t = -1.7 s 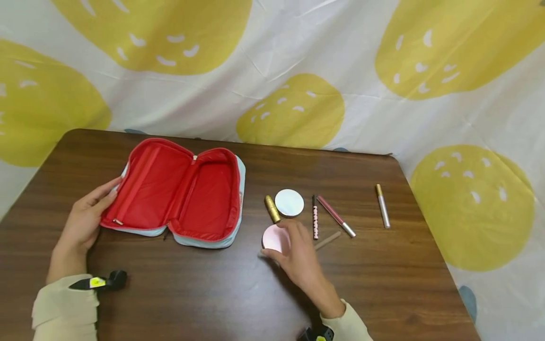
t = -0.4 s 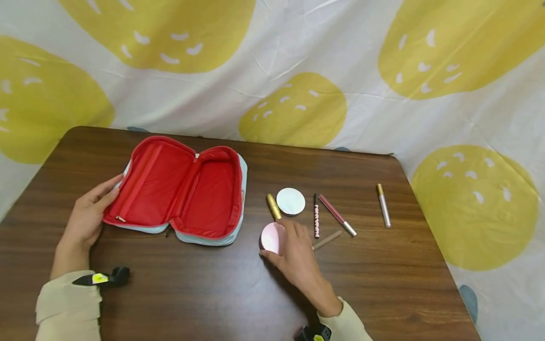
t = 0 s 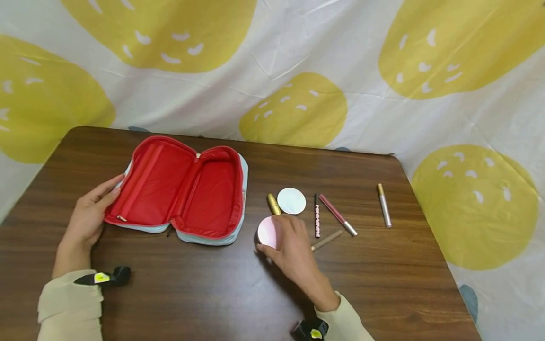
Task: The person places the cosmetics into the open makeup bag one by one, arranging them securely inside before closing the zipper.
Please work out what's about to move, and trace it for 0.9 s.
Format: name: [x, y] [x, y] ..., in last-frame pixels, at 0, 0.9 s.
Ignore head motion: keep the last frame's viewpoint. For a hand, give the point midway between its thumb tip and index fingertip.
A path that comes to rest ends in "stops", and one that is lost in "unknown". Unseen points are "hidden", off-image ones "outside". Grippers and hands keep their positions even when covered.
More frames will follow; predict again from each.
round pink compact: [271, 232] [244, 214]
right hand: [270, 229] [244, 211]

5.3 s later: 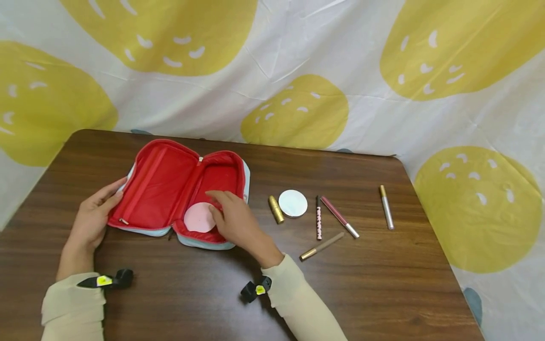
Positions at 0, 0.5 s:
right hand: [215, 200] [237, 191]

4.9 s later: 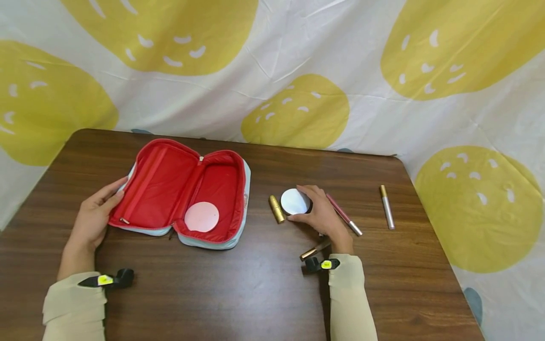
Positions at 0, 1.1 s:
round white compact: [295, 202] [286, 194]

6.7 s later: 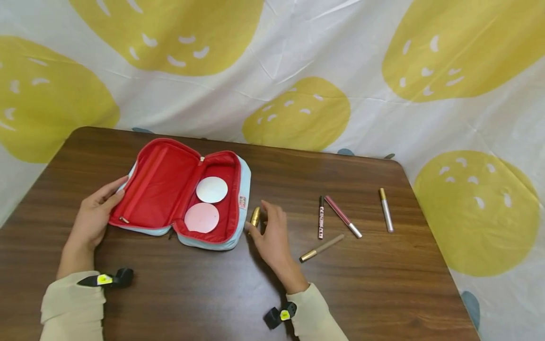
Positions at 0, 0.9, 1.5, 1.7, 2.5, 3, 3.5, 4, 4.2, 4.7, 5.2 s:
gold lipstick tube: [255, 219] [259, 215] [260, 214] [260, 214] [259, 214] [256, 209] [246, 194] [237, 181] [233, 178] [229, 174] [221, 170]
right hand: [259, 210] [266, 210] [264, 213] [264, 212] [264, 212] [262, 207] [253, 192] [243, 179] [240, 177] [236, 172] [229, 169]

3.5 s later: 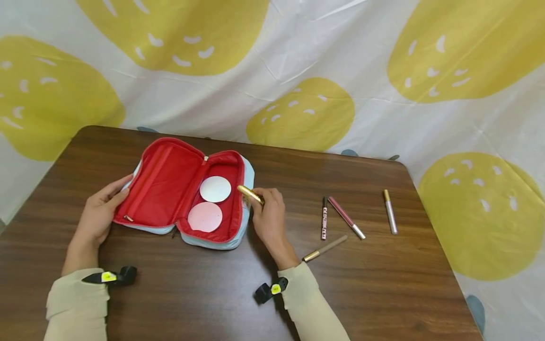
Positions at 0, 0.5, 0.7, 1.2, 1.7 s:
gold lipstick tube: [250, 194] [240, 180] [237, 178] [232, 173] [224, 170]
right hand: [256, 192] [246, 179] [243, 176] [239, 172] [232, 169]

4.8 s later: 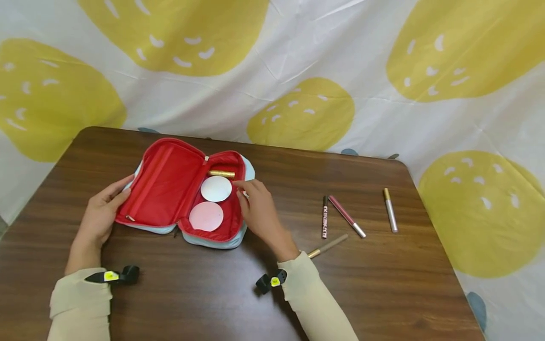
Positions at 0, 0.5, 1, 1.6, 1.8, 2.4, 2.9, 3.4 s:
right hand: [241, 187] [258, 207] [288, 226] [320, 229] [331, 231] [343, 230] [337, 231] [332, 236]

